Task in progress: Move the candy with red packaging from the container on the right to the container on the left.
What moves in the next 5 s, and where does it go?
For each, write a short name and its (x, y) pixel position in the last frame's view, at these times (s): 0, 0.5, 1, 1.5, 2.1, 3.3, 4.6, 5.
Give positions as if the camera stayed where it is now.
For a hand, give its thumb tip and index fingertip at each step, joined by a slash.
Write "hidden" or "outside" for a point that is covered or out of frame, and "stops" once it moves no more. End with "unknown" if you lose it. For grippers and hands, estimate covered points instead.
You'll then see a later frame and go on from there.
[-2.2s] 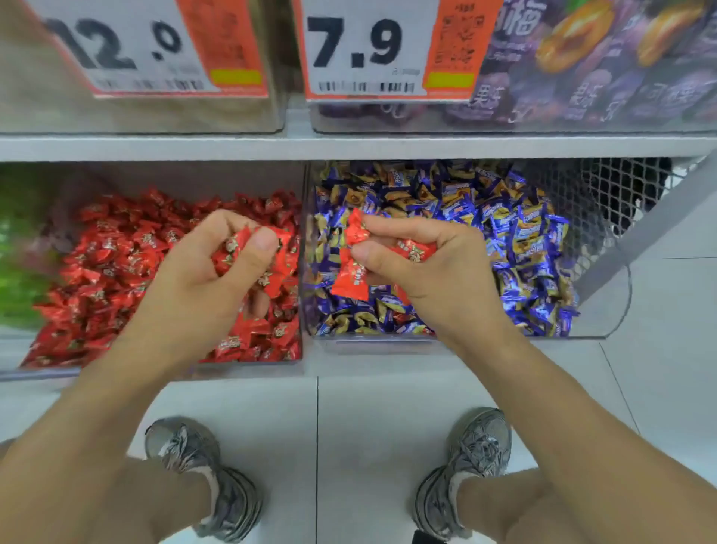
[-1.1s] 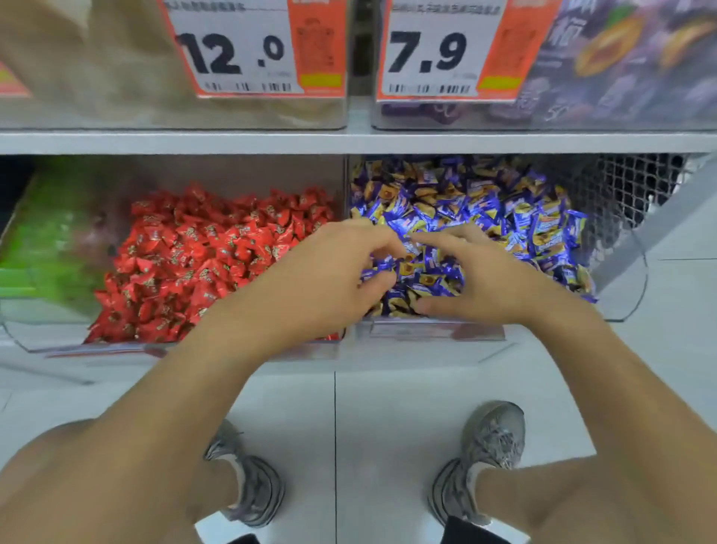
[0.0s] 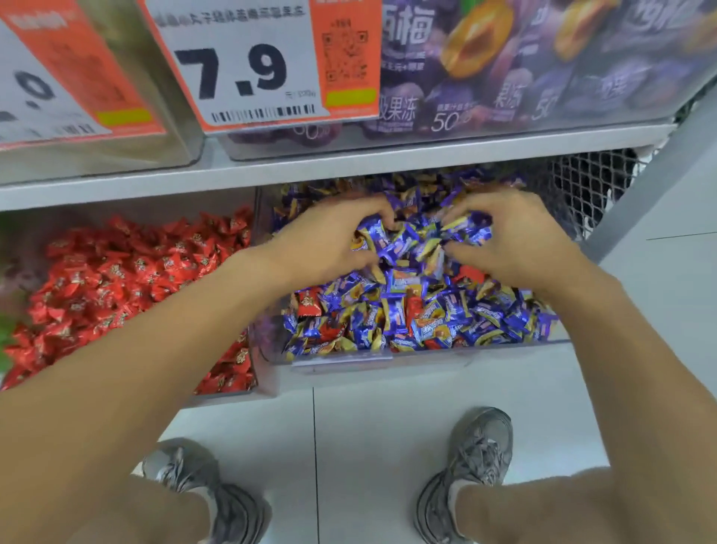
bunch of red wrapped candies: hidden (439, 301) (428, 315) (440, 288) (417, 294) (427, 296) (447, 271) (459, 276)
bunch of red wrapped candies: (308, 302) (308, 302) (314, 305) (319, 308) hidden (368, 294) (373, 281) (394, 283)
left hand: (378, 259)/(386, 227) (345, 289)/(363, 238) (303, 329)/(335, 289) (331, 305)/(323, 296) (401, 306)/(377, 299) (382, 317)/(371, 305) (407, 271)/(393, 299) (436, 289)/(412, 302)
right hand: (444, 250)/(446, 231) (447, 262)/(439, 205) (428, 328)/(428, 302) (440, 291)/(416, 278) (398, 309)/(398, 302) (422, 308)/(402, 305) (440, 277)/(445, 282) (423, 291)/(434, 300)

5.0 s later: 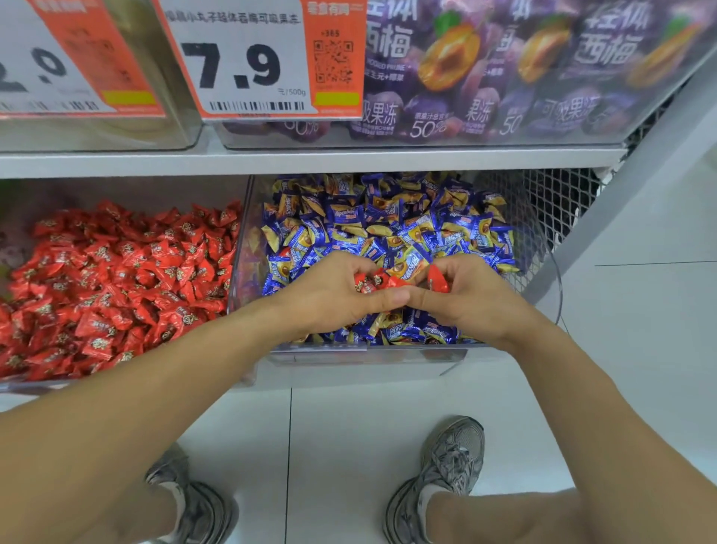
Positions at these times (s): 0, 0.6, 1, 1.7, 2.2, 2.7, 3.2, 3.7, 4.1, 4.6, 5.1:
bunch of red wrapped candies: (435, 279) (321, 267) (165, 263) hidden hidden hidden hidden hidden hidden hidden hidden
bunch of red wrapped candies: (373, 282) (209, 270) (130, 281) hidden hidden hidden hidden hidden hidden hidden hidden
handful of blue wrapped candies: hidden hidden hidden hidden hidden hidden (379, 299) (363, 285) (378, 239) (365, 257) hidden
bunch of red wrapped candies: hidden hidden hidden hidden (337, 312) (330, 312) (322, 300) (314, 287) (306, 276) (312, 277) (319, 278)
left hand: (412, 290)/(389, 301) (250, 280)/(249, 270) (134, 309)/(140, 228) (271, 308)/(276, 289) (297, 275)/(316, 267) (328, 341)/(334, 290) (328, 339)/(342, 282) (333, 337)/(336, 287) (353, 271)/(342, 247) (355, 289)/(377, 218) (339, 262)/(344, 255)
right hand: (400, 291)/(410, 300) (299, 248)/(298, 254) (184, 273)/(136, 240) (297, 336)/(274, 272) (339, 290)/(336, 263) (395, 271)/(392, 222) (382, 340)/(417, 265) (360, 338)/(391, 251) (392, 271)/(426, 213) (360, 290)/(371, 248) (356, 338)/(366, 299)

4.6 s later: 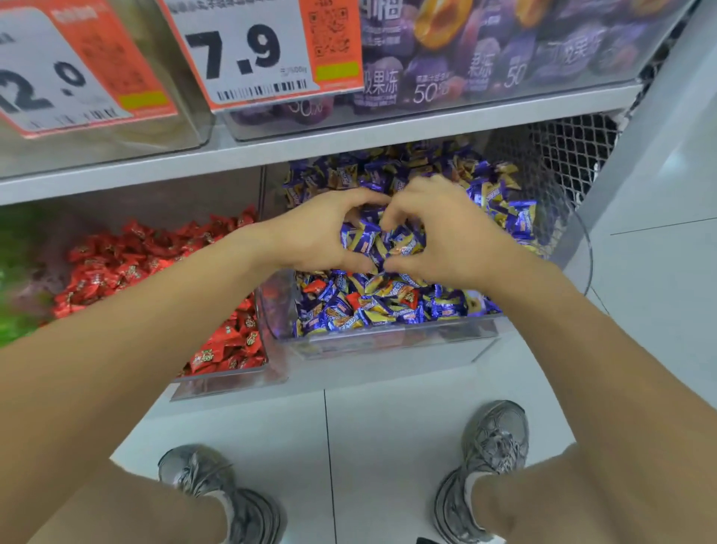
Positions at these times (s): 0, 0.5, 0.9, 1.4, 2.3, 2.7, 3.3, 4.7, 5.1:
bunch of red wrapped candies: (331, 264) (338, 264) (350, 257) (322, 240) (218, 273) (218, 279) (223, 280) (230, 293) (180, 311)
red wrapped candy: hidden hidden hidden hidden (270, 303) hidden hidden (258, 242) (194, 267)
left hand: (375, 271)/(388, 199) (356, 246)/(360, 239) (358, 283)/(371, 255) (339, 240)/(341, 233) (237, 256)/(229, 291) (243, 266)/(247, 285) (248, 269)/(246, 289) (216, 233)/(257, 275) (181, 282)/(190, 252)
right hand: (380, 270)/(386, 228) (381, 319)/(386, 280) (427, 253)/(398, 232) (328, 220)/(333, 206) (365, 246)/(365, 208) (305, 299)/(310, 285) (350, 280)/(344, 298) (223, 261)/(246, 258) (217, 270)/(174, 243)

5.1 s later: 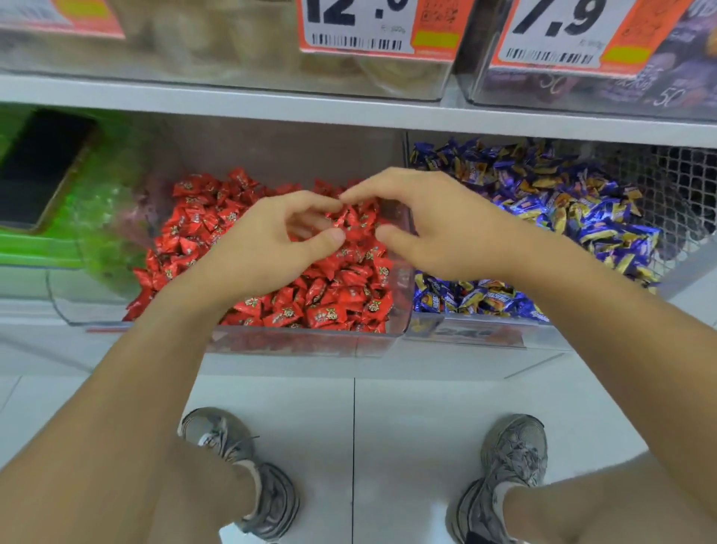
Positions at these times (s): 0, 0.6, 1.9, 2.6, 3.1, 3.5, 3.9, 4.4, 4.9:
red wrapped candy: hidden hidden (496, 269) (496, 269) (482, 245) (485, 253) hidden hidden hidden
left hand: (340, 234)/(348, 208) (452, 260)/(455, 256) (501, 267)/(483, 264) (467, 226)/(461, 227) (481, 238)/(474, 232) (496, 221)/(483, 246) (486, 219)/(478, 223) (474, 248)/(480, 231) (468, 281)/(468, 233)
right hand: (382, 229)/(344, 194) (439, 307)/(431, 274) (523, 241)/(518, 228) (497, 237)/(493, 242) (516, 251)/(521, 243) (536, 246)/(526, 243) (523, 260)/(531, 236) (525, 266)/(519, 197) (523, 245)/(505, 185)

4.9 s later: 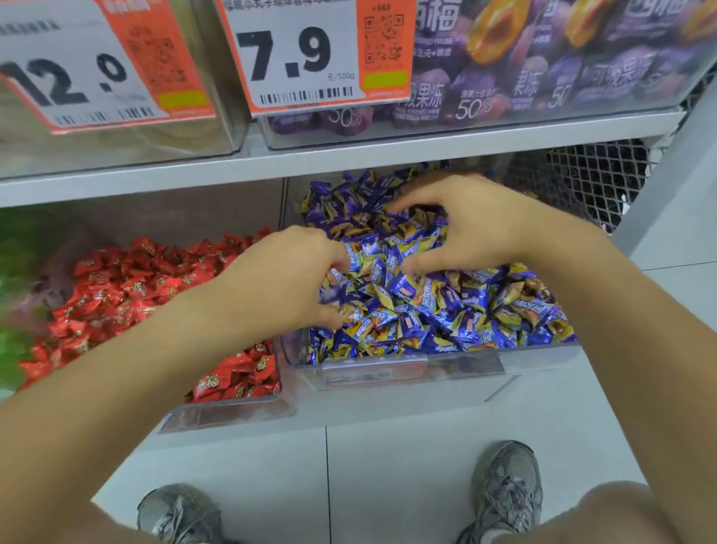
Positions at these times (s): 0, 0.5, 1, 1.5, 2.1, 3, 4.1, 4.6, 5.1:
red wrapped candy: hidden (246, 289) (243, 293) (240, 292) (241, 270) hidden (235, 254) (203, 255) (208, 266)
red wrapped candy: hidden hidden hidden hidden (356, 268) (382, 271) (286, 234) (259, 242) (261, 251)
bunch of red wrapped candies: hidden hidden hidden hidden hidden hidden hidden (340, 252) (321, 241)
left hand: (352, 320)/(351, 267) (287, 278)/(273, 272) (285, 279)/(269, 276) (286, 278)/(269, 283) (282, 254)/(270, 252) (366, 291)/(344, 272) (279, 248)/(292, 227) (248, 237)/(254, 241) (252, 249)/(259, 250)
right hand: (394, 274)/(379, 213) (312, 297)/(305, 226) (363, 306)/(381, 263) (328, 290)/(330, 238) (363, 288)/(366, 251) (371, 292)/(357, 266) (284, 246)/(296, 215) (328, 271)/(338, 237) (324, 242)/(324, 235)

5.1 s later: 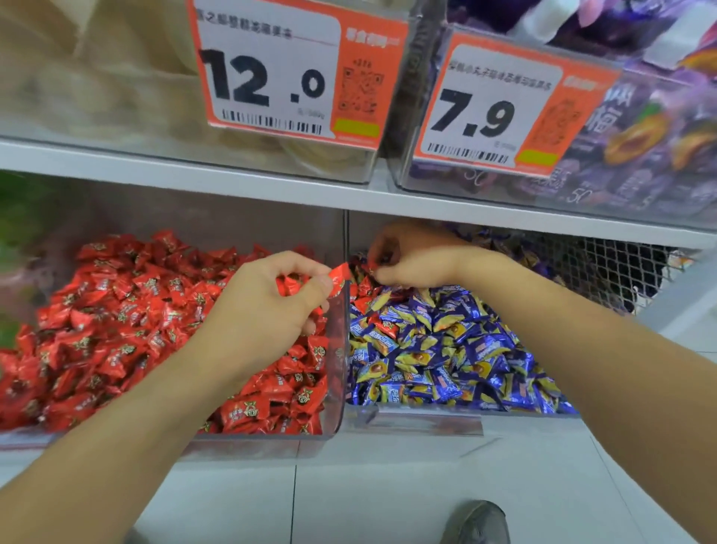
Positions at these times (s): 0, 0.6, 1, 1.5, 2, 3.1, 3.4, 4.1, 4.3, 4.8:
red wrapped candy: (289, 285) (284, 280) (286, 285) (193, 302) hidden hidden hidden hidden hidden hidden
bunch of red wrapped candies: (367, 275) (385, 259) (405, 264) (262, 291) hidden hidden hidden hidden hidden hidden
bunch of red wrapped candies: hidden hidden hidden hidden hidden hidden (417, 303) (418, 274) (407, 272) (382, 268)
left hand: (329, 275)/(336, 277) (325, 274)/(332, 274) (325, 278)/(334, 279) (210, 329)/(253, 270) (361, 281)/(385, 275) (390, 270)/(402, 284) (399, 252)/(404, 270) (326, 304)/(333, 301) (317, 301)/(327, 296) (323, 290)/(333, 289)
right hand: (371, 277)/(372, 270) (361, 283)/(362, 267) (394, 272)/(387, 251) (279, 313)/(246, 243) (371, 348)/(369, 304) (425, 325)/(406, 292) (413, 324)/(432, 330) (419, 271)/(405, 264) (387, 238)/(390, 251) (368, 279)/(381, 278)

